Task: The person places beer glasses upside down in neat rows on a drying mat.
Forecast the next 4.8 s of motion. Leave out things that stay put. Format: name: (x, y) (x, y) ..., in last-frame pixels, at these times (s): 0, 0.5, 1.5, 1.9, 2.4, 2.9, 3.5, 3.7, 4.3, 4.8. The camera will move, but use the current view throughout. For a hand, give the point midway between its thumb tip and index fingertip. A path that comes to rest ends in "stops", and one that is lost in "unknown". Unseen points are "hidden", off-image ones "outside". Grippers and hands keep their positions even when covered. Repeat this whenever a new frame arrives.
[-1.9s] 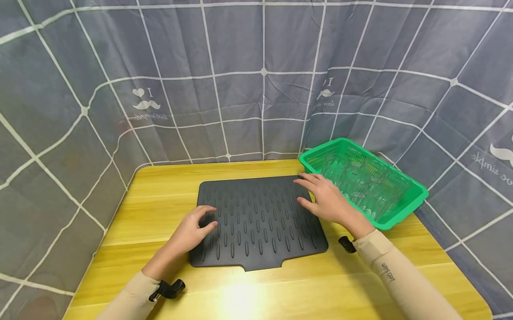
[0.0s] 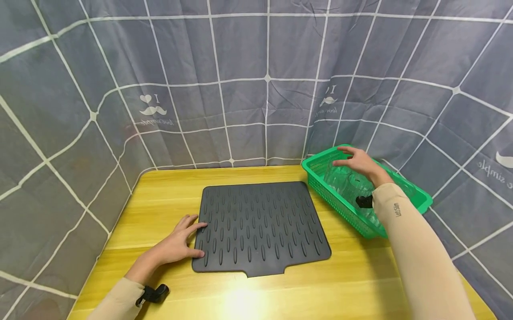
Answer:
clear ribbed beer glass with handle: (337, 177) (337, 177) (336, 175) (335, 174) (334, 170) (333, 165) (330, 157) (327, 155) (316, 157) (302, 164)
right hand: (333, 155) (329, 162) (329, 170) (329, 169) (331, 163) (334, 154) (334, 144) (333, 142) (322, 144) (310, 151)

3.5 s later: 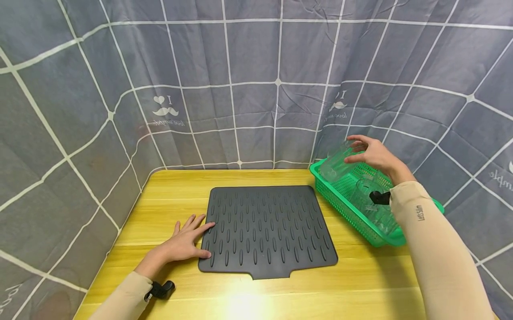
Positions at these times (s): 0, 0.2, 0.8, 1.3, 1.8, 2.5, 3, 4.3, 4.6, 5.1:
clear ribbed beer glass with handle: (339, 162) (336, 160) (324, 162) (311, 168) (300, 174) (283, 184) (274, 188) (261, 195) stops
right hand: (343, 149) (342, 147) (331, 149) (318, 156) (309, 162) (295, 174) (287, 178) (275, 187) stops

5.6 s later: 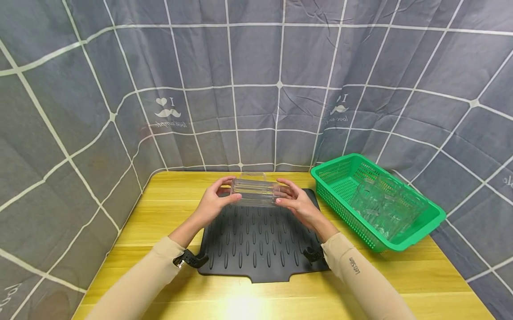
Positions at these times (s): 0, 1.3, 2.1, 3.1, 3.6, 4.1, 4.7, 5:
clear ribbed beer glass with handle: (255, 193) (228, 183) (223, 184) (223, 187) stops
left hand: (235, 187) (216, 173) (217, 173) (223, 174) (226, 175) stops
right hand: (273, 190) (282, 198) (288, 203) (291, 208) stops

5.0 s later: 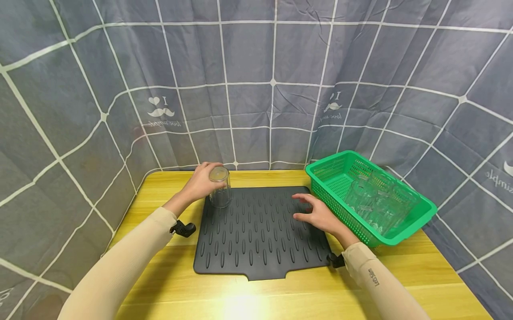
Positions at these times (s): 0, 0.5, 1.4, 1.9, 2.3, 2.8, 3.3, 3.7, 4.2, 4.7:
left hand: (222, 174) (219, 174) (206, 183) (201, 192) (203, 201) (204, 215) (203, 225) (205, 233) (206, 238) (206, 239)
right hand: (289, 206) (290, 205) (293, 200) (294, 197) (295, 194) (299, 190) (303, 185) (310, 179) (323, 173) (337, 170)

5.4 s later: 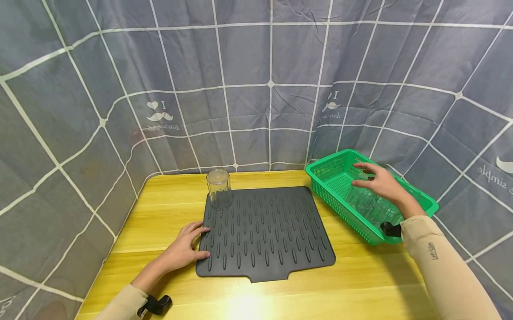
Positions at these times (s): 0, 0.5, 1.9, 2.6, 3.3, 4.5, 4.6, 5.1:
clear ribbed beer glass with handle: (362, 195) (362, 195) (359, 192) (357, 191) (355, 186) (349, 170) (348, 169) (337, 163)
right hand: (350, 173) (354, 176) (352, 186) (351, 185) (352, 177) (354, 156) (354, 154) (346, 150)

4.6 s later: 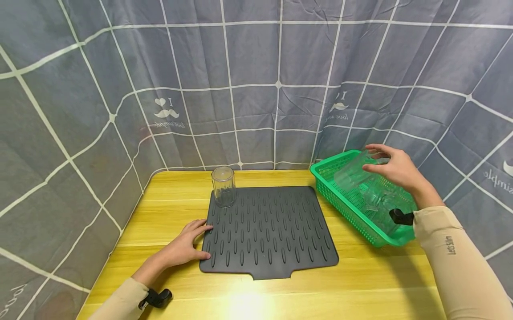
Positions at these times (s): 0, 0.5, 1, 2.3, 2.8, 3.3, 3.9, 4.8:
clear ribbed beer glass with handle: (354, 172) (344, 166) (334, 165) (308, 181) (300, 185) (293, 190) (288, 194) (280, 196)
left hand: (209, 240) (209, 241) (209, 241) (222, 220) (234, 213) (244, 206) (255, 200) (264, 196)
right hand: (361, 157) (353, 152) (345, 152) (323, 166) (315, 171) (309, 176) (303, 181) (295, 186)

